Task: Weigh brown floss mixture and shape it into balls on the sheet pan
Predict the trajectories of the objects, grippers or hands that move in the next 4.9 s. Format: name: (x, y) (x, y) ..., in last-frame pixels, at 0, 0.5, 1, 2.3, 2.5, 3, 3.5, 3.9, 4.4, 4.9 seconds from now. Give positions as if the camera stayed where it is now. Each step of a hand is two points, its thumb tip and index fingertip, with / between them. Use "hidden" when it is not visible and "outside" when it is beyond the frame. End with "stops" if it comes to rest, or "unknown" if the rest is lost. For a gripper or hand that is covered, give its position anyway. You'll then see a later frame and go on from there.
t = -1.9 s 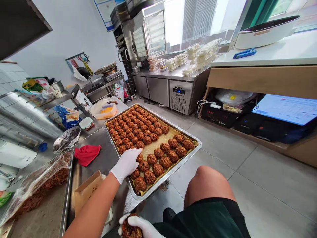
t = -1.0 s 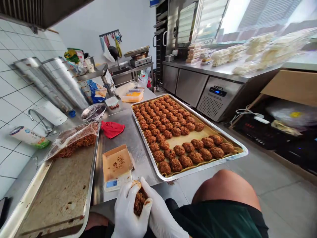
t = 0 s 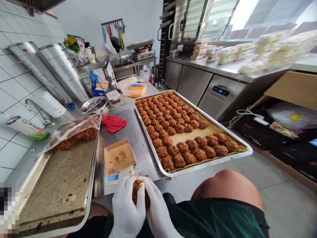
large lump of brown floss mixture: (141, 194) (141, 202) (145, 198) (148, 202) (147, 197) (148, 198) (150, 197) stops
brown floss ball: hidden hidden (131, 195) (121, 158) (121, 158) (121, 160) (123, 158) (121, 162) (119, 154) (121, 157)
square brown paper tray: (119, 157) (119, 157) (119, 157) (119, 157) (119, 157) (119, 157) (119, 157) (119, 158) (118, 153) (124, 161)
left hand: (139, 186)/(138, 178) (136, 189)/(137, 188) (137, 185)/(137, 185) (140, 200)/(145, 188) (140, 200)/(143, 188) (121, 162)/(121, 156) (119, 161)/(122, 161) (118, 162)/(122, 159) (114, 156)/(115, 153) (119, 158)/(118, 156)
right hand: (143, 181)/(139, 181) (137, 187)/(134, 186) (144, 182)/(139, 186) (146, 187)/(139, 185) (146, 189)/(140, 185) (147, 191)/(141, 187) (149, 190)/(144, 186) (151, 188)/(145, 184) (152, 188)/(146, 184) (153, 186)/(145, 183)

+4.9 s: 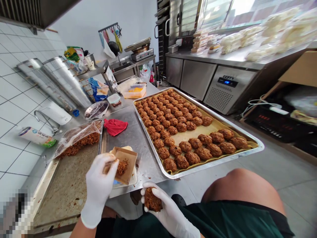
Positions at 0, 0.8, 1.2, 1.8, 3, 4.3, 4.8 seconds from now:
brown floss ball: (121, 167) (121, 167) (121, 167) (121, 167) (109, 170) (107, 202) (122, 204)
square brown paper tray: (123, 165) (118, 158) stops
left hand: (117, 162)/(116, 160) (127, 173)/(128, 173) (153, 210)/(150, 193) (144, 206)/(141, 184) (118, 163)/(116, 161) (123, 193)/(123, 189) (126, 190)/(131, 191)
right hand: (154, 189)/(146, 186) (149, 192)/(145, 189) (149, 194)/(144, 187) (146, 197)/(140, 188) (151, 193)/(145, 188) (146, 194)/(141, 191) (146, 195)/(141, 191)

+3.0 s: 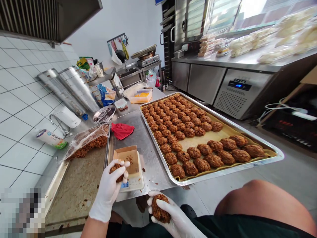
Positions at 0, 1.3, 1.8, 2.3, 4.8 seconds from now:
brown floss ball: (117, 173) (116, 203) (130, 208) (130, 209) hidden
left hand: (125, 167)/(123, 164) (130, 197)/(130, 193) (133, 195)/(137, 196) (143, 207)/(142, 204) unknown
right hand: (158, 200)/(152, 195) (153, 201)/(147, 197) (152, 201)/(148, 198) (151, 204)/(146, 199) (154, 200)/(151, 197)

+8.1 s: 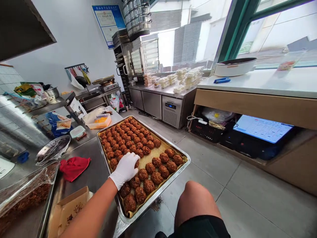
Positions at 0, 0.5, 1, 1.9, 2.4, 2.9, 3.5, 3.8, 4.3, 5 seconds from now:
brown floss ball: hidden hidden hidden hidden outside (59, 221) (68, 211) stops
left hand: (136, 169)/(140, 161) (114, 190)/(117, 176) unknown

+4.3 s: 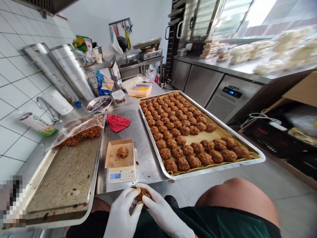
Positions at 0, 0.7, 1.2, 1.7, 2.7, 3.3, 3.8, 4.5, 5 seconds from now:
large lump of brown floss mixture: (144, 197) (152, 196) (149, 199) (147, 203) (145, 205) (148, 205) (147, 204) (148, 201) (147, 200)
brown floss ball: (122, 153) (122, 153) (122, 153) (122, 153) (126, 153) (122, 152) (125, 182) (127, 190) (129, 190)
left hand: (138, 201)/(141, 192) (129, 189)/(131, 185) (124, 151)/(128, 151) (133, 199)/(136, 190) (127, 155)/(128, 148) (124, 148)/(126, 147) (137, 181)/(137, 174) (128, 176)/(132, 182) (139, 188)/(138, 185)
right hand: (143, 196)/(137, 185) (145, 194)/(145, 192) (145, 197)/(142, 191) (145, 205)/(140, 191) (146, 204)/(138, 196) (149, 204)/(140, 195) (148, 202)/(139, 194) (147, 197)/(139, 192) (145, 196)/(140, 193)

